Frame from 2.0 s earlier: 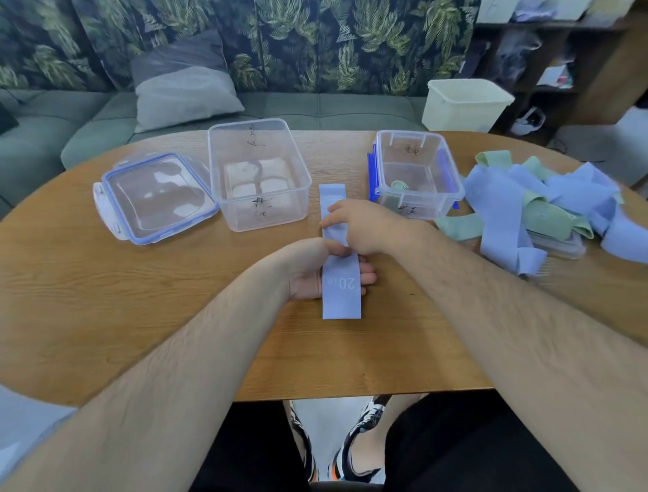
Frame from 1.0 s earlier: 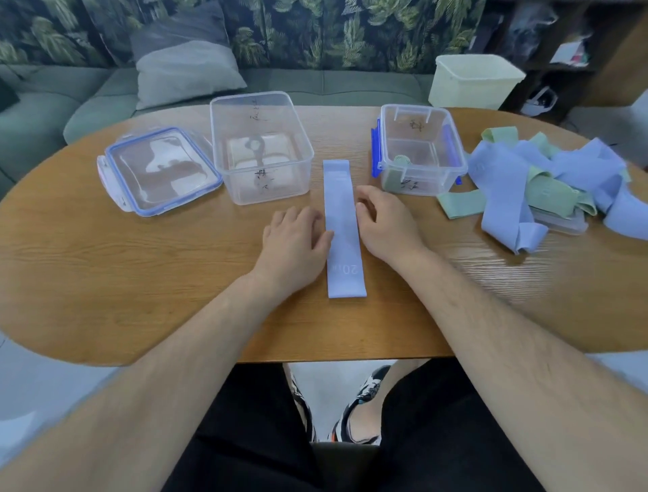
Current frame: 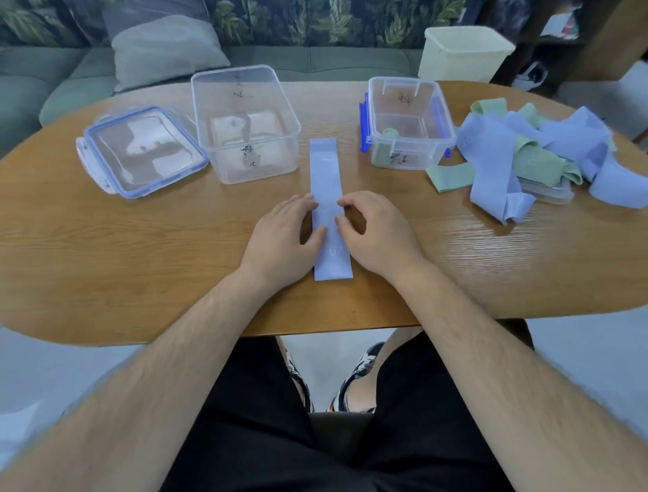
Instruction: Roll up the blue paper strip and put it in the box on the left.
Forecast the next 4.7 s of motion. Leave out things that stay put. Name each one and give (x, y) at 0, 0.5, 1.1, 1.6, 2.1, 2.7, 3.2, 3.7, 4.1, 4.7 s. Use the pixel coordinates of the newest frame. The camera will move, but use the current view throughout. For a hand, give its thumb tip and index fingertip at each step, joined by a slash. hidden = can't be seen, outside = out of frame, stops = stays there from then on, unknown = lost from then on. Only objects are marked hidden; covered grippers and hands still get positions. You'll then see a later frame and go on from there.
left hand: (321, 227)/(314, 201) (323, 227)/(316, 204) (318, 241)/(315, 226) (321, 270)/(325, 267) (329, 277)/(318, 275) (327, 271)/(315, 273) (326, 260)/(325, 262) (320, 268)/(322, 272) (325, 266)/(325, 266) (329, 270)/(322, 264)
right hand: (341, 215)/(338, 203) (342, 231)/(342, 212) (351, 238)/(348, 220) (355, 265)/(350, 264) (341, 272)/(348, 272) (342, 269)/(347, 271) (345, 259)/(345, 259) (353, 267)/(343, 270) (348, 265)/(343, 266) (341, 274)/(347, 265)

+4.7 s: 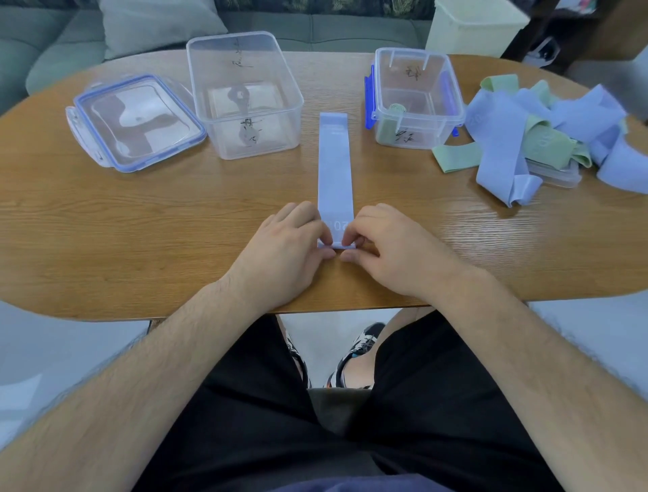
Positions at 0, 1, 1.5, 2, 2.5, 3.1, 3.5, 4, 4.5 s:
blue paper strip: (335, 180) (336, 177) (335, 175) (335, 171) (335, 168) (334, 166) (334, 162) stops
left hand: (331, 249)/(323, 244) (316, 234)/(322, 237) (322, 235)/(320, 236) (321, 232)/(325, 230) (327, 230)/(327, 210) (330, 223)/(322, 216) (326, 206)/(320, 215) (330, 206)/(324, 196) (322, 202)/(324, 192)
right hand: (343, 254)/(349, 245) (354, 235)/(345, 235) (355, 237)/(348, 236) (358, 231)/(347, 227) (359, 223)/(352, 221) (355, 214)/(350, 211) (356, 212)/(352, 207) (352, 211)/(348, 196) (350, 203)/(346, 192)

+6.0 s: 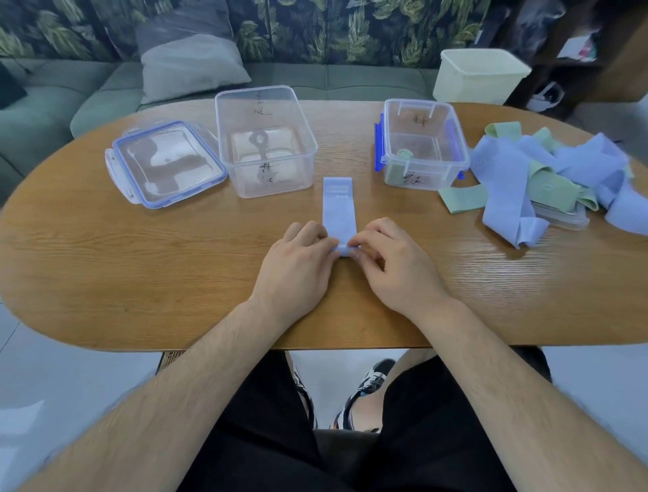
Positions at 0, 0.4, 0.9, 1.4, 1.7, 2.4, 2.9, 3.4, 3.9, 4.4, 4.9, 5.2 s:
blue paper strip: (339, 218) (340, 212) (338, 207) (338, 199) (339, 207) (342, 235) (342, 223) (346, 227) (345, 221) (349, 227) (336, 220) (340, 218)
left hand: (335, 250)/(331, 243) (336, 241)/(333, 235) (332, 232)/(334, 219) (339, 215)/(334, 211) (334, 225)/(334, 211) (338, 239)/(333, 234) (340, 242)/(331, 209) (343, 237)/(342, 220) (345, 229)/(347, 203) (351, 235)/(353, 208) (337, 231)/(333, 192) (344, 228)/(341, 203)
right hand: (353, 247)/(353, 245) (351, 239)/(352, 232) (352, 227)/(349, 218) (349, 215)/(349, 204) (352, 222)/(351, 212) (357, 246)/(354, 235) (346, 234)/(347, 216) (345, 214)/(357, 229) (348, 219)/(336, 208) (349, 225)/(343, 211) (344, 221)/(342, 196) (346, 214)/(348, 205)

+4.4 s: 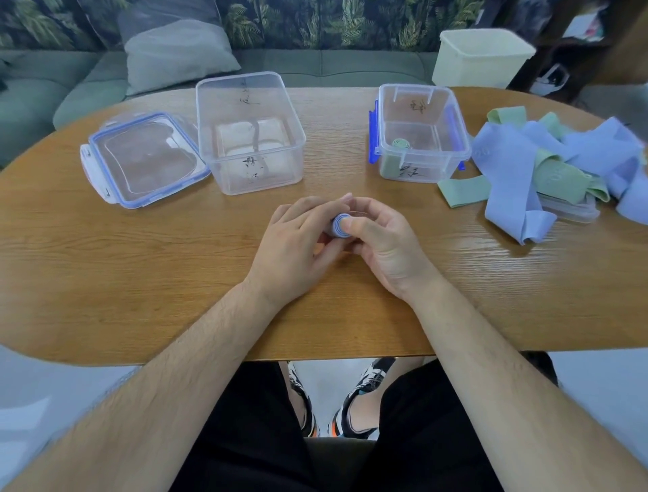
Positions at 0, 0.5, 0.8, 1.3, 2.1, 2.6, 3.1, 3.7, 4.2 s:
blue paper strip: (340, 225) (326, 218) (330, 216) (291, 203) (231, 158) (223, 174) (225, 176) (224, 175) (229, 178)
left hand: (343, 233)/(344, 204) (328, 230)/(323, 187) (336, 226)/(331, 199) (291, 215)/(292, 199) (236, 176)/(196, 145) (233, 177)/(201, 148) stops
right hand: (340, 223)/(334, 208) (335, 218)/(333, 191) (337, 210)/(339, 202) (297, 195)/(295, 199) (225, 149)/(229, 140) (231, 166)/(218, 163) (227, 168)/(230, 173) (226, 167)/(224, 171) (223, 157)/(236, 168)

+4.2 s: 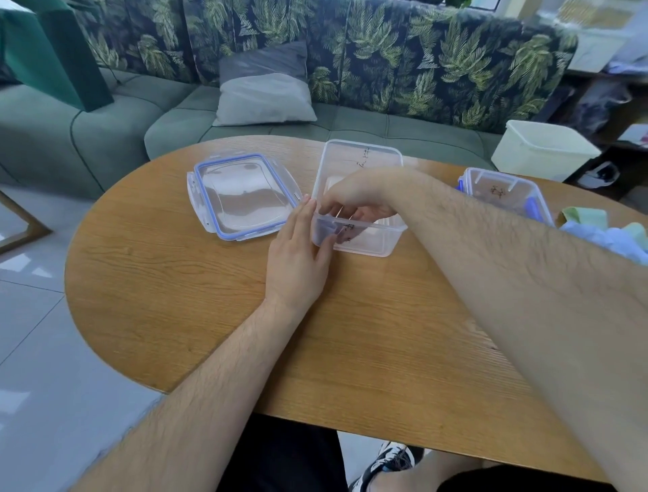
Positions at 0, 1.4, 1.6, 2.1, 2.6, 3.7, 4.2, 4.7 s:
blue paper strip: hidden (629, 285) (622, 283) (589, 323) (476, 334) (484, 322) (479, 293) (500, 286)
left hand: (330, 233)/(309, 201) (594, 327)/(583, 310) (596, 325)/(589, 306) (547, 326)/(540, 344) (447, 268)/(453, 296) (498, 260)/(493, 260) (493, 247)/(498, 247) (546, 261)/(570, 294)
right hand: (323, 211)/(328, 222) (611, 330)/(608, 315) (600, 327)/(613, 312) (573, 356)/(565, 338) (463, 357)/(485, 293) (485, 267)/(512, 261) (494, 238)/(496, 237) (536, 148)/(543, 143)

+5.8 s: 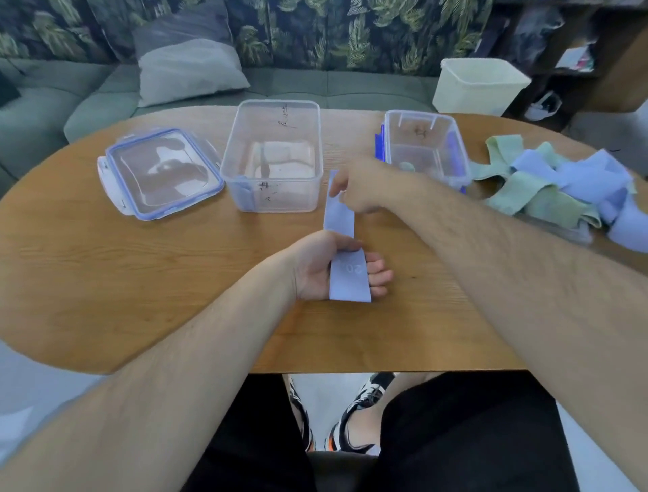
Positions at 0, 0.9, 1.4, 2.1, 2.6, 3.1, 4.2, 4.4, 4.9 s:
blue paper strip: (343, 233) (345, 238) (343, 239) (346, 238) (348, 244) stops
left hand: (362, 250)/(378, 263) (364, 254)/(379, 262) (362, 261)/(382, 274) (362, 268)/(383, 281) (370, 294)/(390, 324) (342, 287)/(336, 270) (345, 327)/(339, 321) (345, 329)/(339, 321) (349, 319)/(338, 322)
right hand: (351, 190)/(341, 193) (326, 215)/(339, 203) (345, 165)/(333, 164) (345, 189)/(349, 192) (339, 242)/(336, 219) (367, 282)/(364, 253) (363, 328)/(367, 326) (363, 327)/(367, 319) (361, 319)/(365, 322)

